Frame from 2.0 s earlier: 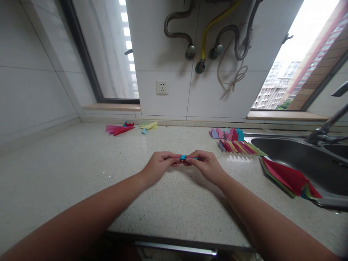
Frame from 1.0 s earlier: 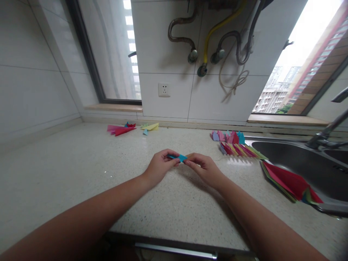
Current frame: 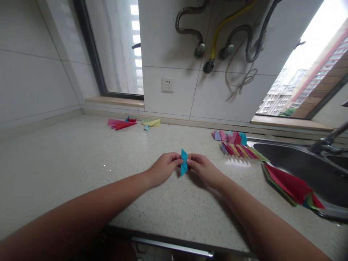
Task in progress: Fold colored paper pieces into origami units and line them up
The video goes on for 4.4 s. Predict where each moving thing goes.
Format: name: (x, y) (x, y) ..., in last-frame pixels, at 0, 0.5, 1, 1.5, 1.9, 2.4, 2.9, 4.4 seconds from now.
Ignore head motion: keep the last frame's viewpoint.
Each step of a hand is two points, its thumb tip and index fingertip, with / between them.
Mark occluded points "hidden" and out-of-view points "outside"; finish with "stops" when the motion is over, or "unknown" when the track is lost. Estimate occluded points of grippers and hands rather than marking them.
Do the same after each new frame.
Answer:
blue folded paper unit: (184, 162) (187, 157) (187, 157) (187, 156) (183, 160) (184, 163) (185, 158) (185, 160)
right hand: (185, 160)/(185, 166) (188, 157)/(188, 162) (189, 156)/(190, 162) (189, 155)/(190, 161) (186, 159)/(187, 162) stops

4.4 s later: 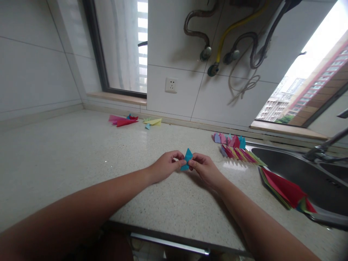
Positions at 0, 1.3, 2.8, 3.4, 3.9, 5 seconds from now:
blue folded paper unit: (188, 160) (185, 161) (184, 161) (182, 166) (185, 161) (184, 163)
left hand: (187, 162)/(186, 163) (181, 161)/(186, 159) (184, 164)/(184, 163) (179, 166)/(185, 169) (185, 165)/(185, 155) (185, 165)/(184, 161)

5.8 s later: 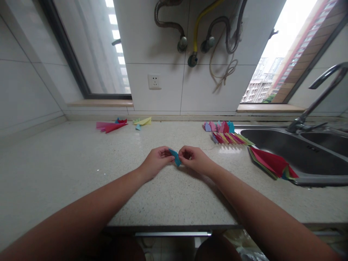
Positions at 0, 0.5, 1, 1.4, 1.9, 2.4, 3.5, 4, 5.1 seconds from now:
left hand: (177, 159)/(176, 155) (177, 157)/(175, 154) (174, 153)/(172, 148) (175, 154)/(176, 151) (175, 160)/(178, 159) stops

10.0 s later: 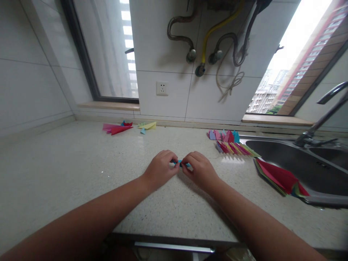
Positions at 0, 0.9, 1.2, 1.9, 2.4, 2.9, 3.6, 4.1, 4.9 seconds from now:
blue folded paper unit: (181, 162) (183, 166) (184, 165) (180, 162) (180, 162) (179, 159) (176, 155) stops
left hand: (177, 164)/(178, 164) (178, 167)/(179, 169) (177, 164)/(177, 166) (179, 162)/(180, 158) (179, 164)/(180, 164) (176, 158)/(177, 159) (175, 152)/(175, 152) (174, 151)/(177, 150) (173, 152)/(172, 147)

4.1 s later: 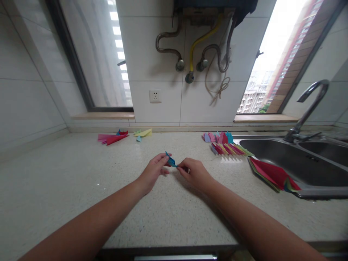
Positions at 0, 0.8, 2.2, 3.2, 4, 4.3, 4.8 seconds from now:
blue folded paper unit: (171, 161) (171, 158) (209, 149) stops
left hand: (168, 157)/(171, 155) (168, 158)/(166, 153) (175, 173)/(178, 175) (175, 173)/(178, 175) (175, 173)/(178, 175) (175, 173)/(178, 175) (177, 175)/(180, 178)
right hand: (179, 169)/(179, 170) (184, 165)/(185, 168) (214, 152)/(215, 155) (217, 153)/(218, 155) (216, 152)/(218, 154) (217, 149)/(218, 153) (196, 162)/(197, 164)

